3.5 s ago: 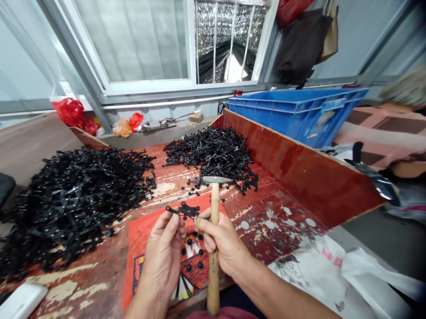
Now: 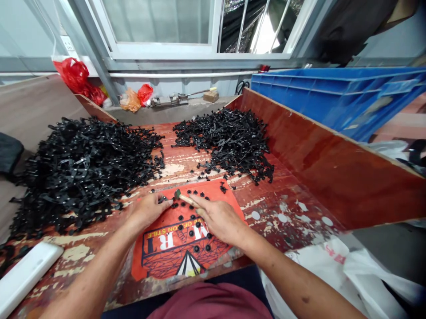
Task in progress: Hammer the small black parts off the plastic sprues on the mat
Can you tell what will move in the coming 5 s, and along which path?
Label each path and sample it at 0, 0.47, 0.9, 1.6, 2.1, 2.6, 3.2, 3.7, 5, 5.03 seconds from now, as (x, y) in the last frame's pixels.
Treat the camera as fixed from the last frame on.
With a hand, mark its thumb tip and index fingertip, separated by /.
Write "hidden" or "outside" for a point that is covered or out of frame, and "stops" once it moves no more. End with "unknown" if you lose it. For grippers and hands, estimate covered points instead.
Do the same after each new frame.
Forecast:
wooden-handled hammer with green head: (191, 202) (208, 205) (208, 213) (195, 211) (193, 217) (205, 219) (196, 237) (169, 216) (188, 234) (188, 234)
black plastic sprue: (163, 201) (168, 216) (173, 217) (172, 217) (171, 217) (165, 212) (123, 242) (117, 243) (158, 227) (157, 226)
right hand: (199, 210)/(187, 195) (218, 214)/(204, 197) (220, 222)/(204, 205) (206, 224)/(191, 205) (208, 225)/(191, 205) (208, 232)/(199, 224) (207, 234)/(204, 239) (172, 224)/(171, 222) (200, 244)/(180, 228) (201, 244)/(181, 228)

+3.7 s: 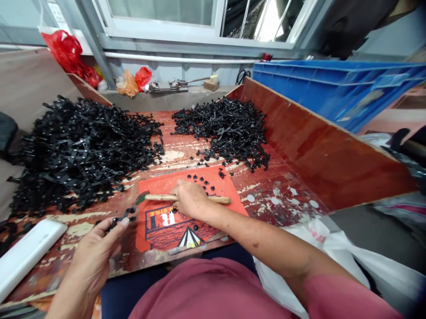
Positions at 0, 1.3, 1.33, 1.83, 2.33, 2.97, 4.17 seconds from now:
wooden-handled hammer with green head: (170, 198) (190, 210) (189, 210) (189, 210) (201, 190) (195, 198) (218, 213)
black plastic sprue: (122, 219) (160, 206) (159, 206) (160, 208) (161, 194) (174, 214) (180, 210)
left hand: (136, 223)/(128, 221) (173, 206)/(167, 213) (172, 206)/(168, 213) (171, 206)/(166, 214) (164, 198)/(165, 197) (164, 207)/(153, 186) (186, 208)/(183, 215)
right hand: (173, 204)/(172, 203) (201, 219)/(183, 205) (201, 219)/(183, 205) (203, 219)/(187, 202) (199, 208)/(192, 199) (197, 213)/(195, 215) (227, 222)/(213, 205)

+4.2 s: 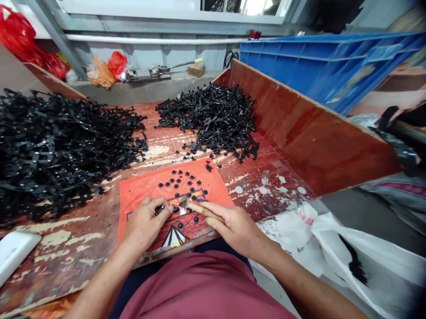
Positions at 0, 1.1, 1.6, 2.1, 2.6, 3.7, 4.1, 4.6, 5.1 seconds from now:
wooden-handled hammer with green head: (200, 210) (191, 210) (196, 196) (195, 199) (195, 191) (186, 183) (187, 179) (173, 183) (164, 205)
black plastic sprue: (164, 208) (164, 210) (150, 209) (144, 187) (139, 172) (143, 172) (147, 170) (162, 194) (165, 195)
left hand: (171, 206)/(168, 214) (169, 207)/(169, 214) (158, 205)/(164, 202) (147, 184)/(142, 178) (149, 180)/(141, 168) (158, 177)/(147, 168) (160, 175)/(148, 167) (163, 198)/(162, 183) (152, 198)/(155, 186)
right hand: (210, 218)/(195, 202) (203, 217)/(190, 199) (204, 207)/(190, 189) (203, 206)/(190, 190) (203, 200)/(191, 183) (194, 190)/(180, 176) (189, 187)/(183, 183) (179, 193)/(183, 199) (182, 212)/(177, 220)

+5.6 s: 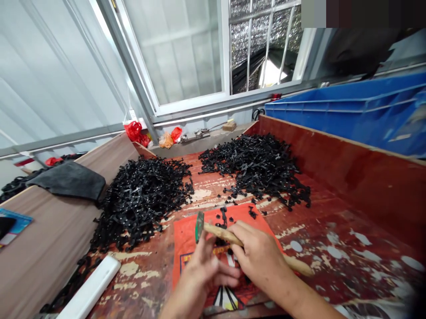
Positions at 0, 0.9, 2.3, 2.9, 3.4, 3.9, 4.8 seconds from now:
wooden-handled hammer with green head: (226, 236) (228, 238) (229, 225) (221, 220) (248, 222) (289, 239) (299, 239)
black plastic sprue: (225, 232) (208, 254) (196, 226) (197, 229) (193, 214) hidden hidden
left hand: (221, 256)/(218, 232) (217, 239)/(211, 226) (205, 226)/(203, 228) (204, 226)/(203, 229) (199, 217)/(194, 217) (203, 164)/(199, 166) (251, 181)/(242, 181)
right hand: (238, 241)/(232, 244) (230, 248)/(230, 245) (240, 239)/(224, 218) (232, 233)/(217, 214) (258, 234)/(243, 215) (298, 247)/(282, 231) (298, 244)/(291, 240)

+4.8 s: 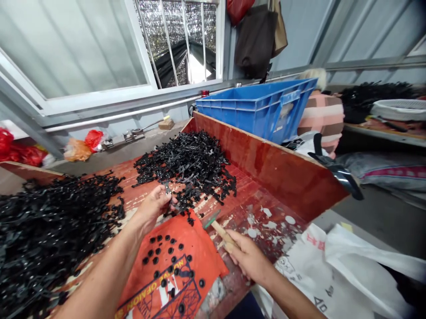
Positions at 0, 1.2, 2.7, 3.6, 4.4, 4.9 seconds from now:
wooden-handled hammer with green head: (226, 237) (177, 304) outside outside (197, 284) (171, 271)
black plastic sprue: (167, 193) (142, 305) outside outside (144, 298) (145, 292)
left hand: (176, 193)/(170, 193) (138, 303)/(136, 304) outside outside (151, 278)/(143, 297) (152, 275)/(144, 295)
right hand: (225, 243)/(220, 240) (180, 318)/outside outside/(179, 316) outside/(175, 312) (205, 293)/(186, 273) (184, 282)/(165, 258)

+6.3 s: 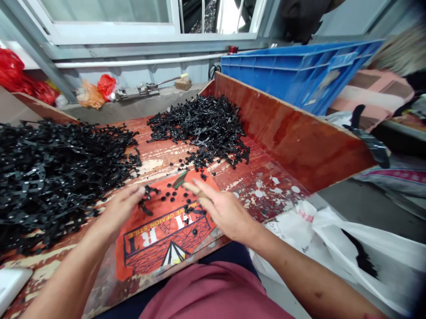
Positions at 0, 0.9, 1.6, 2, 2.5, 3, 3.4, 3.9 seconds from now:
wooden-handled hammer with green head: (195, 190) (203, 202) (176, 196) (174, 196) (175, 184) (168, 194) (168, 190) (171, 181)
black plastic sprue: (146, 197) (143, 188) (145, 188) (145, 188) (145, 189) (147, 187) (148, 185) (160, 187)
left hand: (150, 191)/(149, 198) (160, 191)/(148, 192) unknown
right hand: (202, 200)/(190, 182) (209, 208)/(195, 193) (185, 203)/(177, 189) (181, 201)/(173, 189) (180, 197)/(170, 181) (177, 199)/(169, 186) (166, 204)/(167, 198) (169, 189)/(173, 188)

